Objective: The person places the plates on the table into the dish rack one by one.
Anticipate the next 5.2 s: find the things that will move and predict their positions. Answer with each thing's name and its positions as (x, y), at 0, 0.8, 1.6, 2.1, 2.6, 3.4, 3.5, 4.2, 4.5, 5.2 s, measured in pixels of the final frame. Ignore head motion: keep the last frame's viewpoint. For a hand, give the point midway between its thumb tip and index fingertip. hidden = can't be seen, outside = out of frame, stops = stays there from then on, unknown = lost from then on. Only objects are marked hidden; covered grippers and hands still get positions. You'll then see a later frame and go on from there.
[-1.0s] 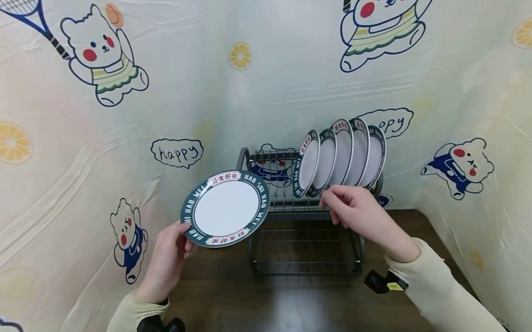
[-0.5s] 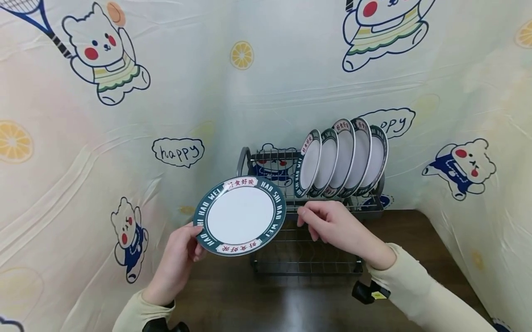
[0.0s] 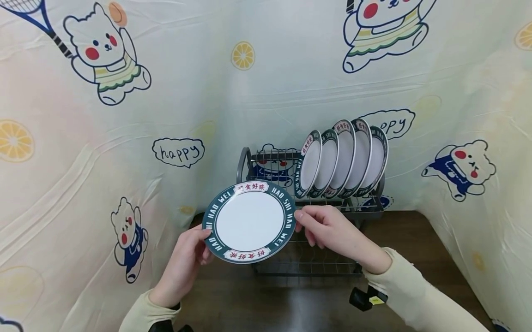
green-rimmed plate with lettering: (249, 221) (258, 224) (274, 212) (284, 198) (298, 171) (308, 141) (307, 141) (302, 148) (302, 155) (296, 162)
left hand: (204, 234) (212, 233) (225, 219) (223, 200) (229, 189) (233, 189) stops
right hand: (289, 223) (295, 229) (306, 218) (318, 201) (332, 173) (333, 137) (328, 134) (312, 134) (307, 134) (298, 140)

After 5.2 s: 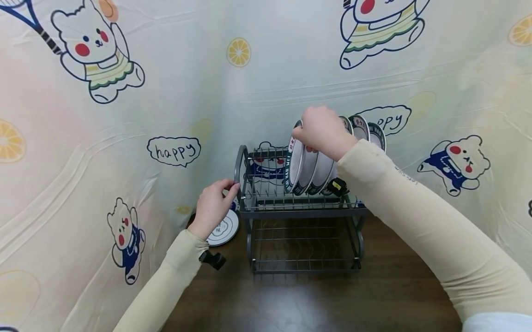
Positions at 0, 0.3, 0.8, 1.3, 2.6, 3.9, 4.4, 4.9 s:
right hand: (296, 138) (293, 139) (289, 139) (285, 136) (314, 140) (367, 159) (392, 164) (393, 178)

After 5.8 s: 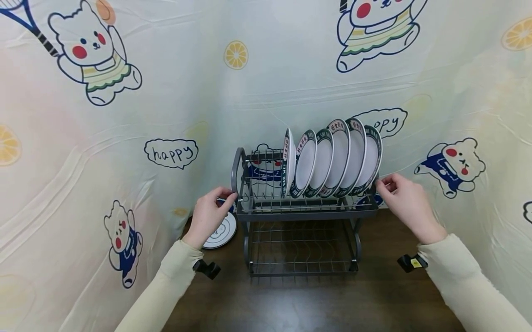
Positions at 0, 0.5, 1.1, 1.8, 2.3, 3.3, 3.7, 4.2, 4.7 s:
left hand: (227, 196) (215, 207) (208, 215) (201, 219) (195, 225) (189, 238) (189, 241) stops

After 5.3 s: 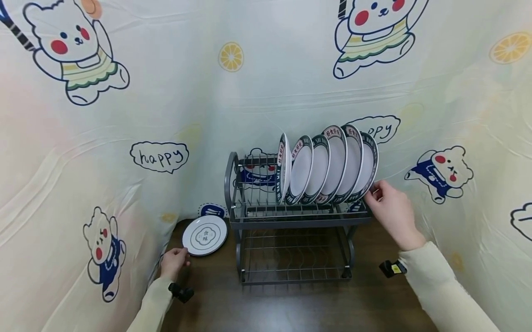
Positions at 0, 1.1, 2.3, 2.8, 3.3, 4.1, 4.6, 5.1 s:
white plate with thin blue rim: (205, 236) (205, 236) (205, 235) (204, 234) (204, 235) (201, 241) (203, 244) (199, 247)
left hand: (176, 252) (179, 256) (185, 254) (184, 253) (184, 254) (181, 258) (176, 258) (169, 260)

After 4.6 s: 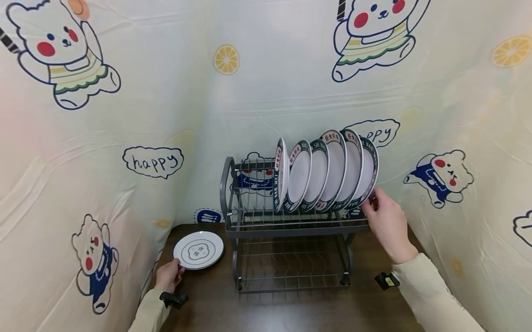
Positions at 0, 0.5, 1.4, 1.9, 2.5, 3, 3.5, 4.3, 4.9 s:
white plate with thin blue rim: (199, 250) (195, 253) (185, 248) (181, 244) (178, 238) (171, 230) (168, 225) (175, 220) (193, 225)
left hand: (171, 265) (164, 267) (151, 262) (145, 258) (138, 251) (127, 247) (120, 240) (121, 231) (138, 232)

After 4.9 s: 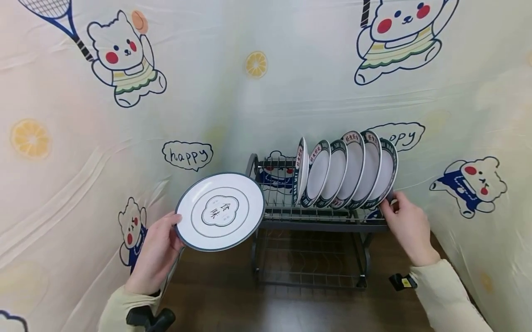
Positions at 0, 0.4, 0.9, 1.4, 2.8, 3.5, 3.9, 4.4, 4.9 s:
white plate with thin blue rim: (220, 211) (228, 214) (235, 218) (246, 221) (275, 229) (281, 218) (292, 195) (294, 154) (289, 148)
left hand: (176, 212) (183, 216) (190, 216) (200, 217) (230, 221) (235, 208) (231, 193) (236, 193) (239, 195)
right hand: (380, 202) (382, 202) (400, 201) (363, 209) (309, 228) (314, 215) (324, 186) (321, 140) (298, 125)

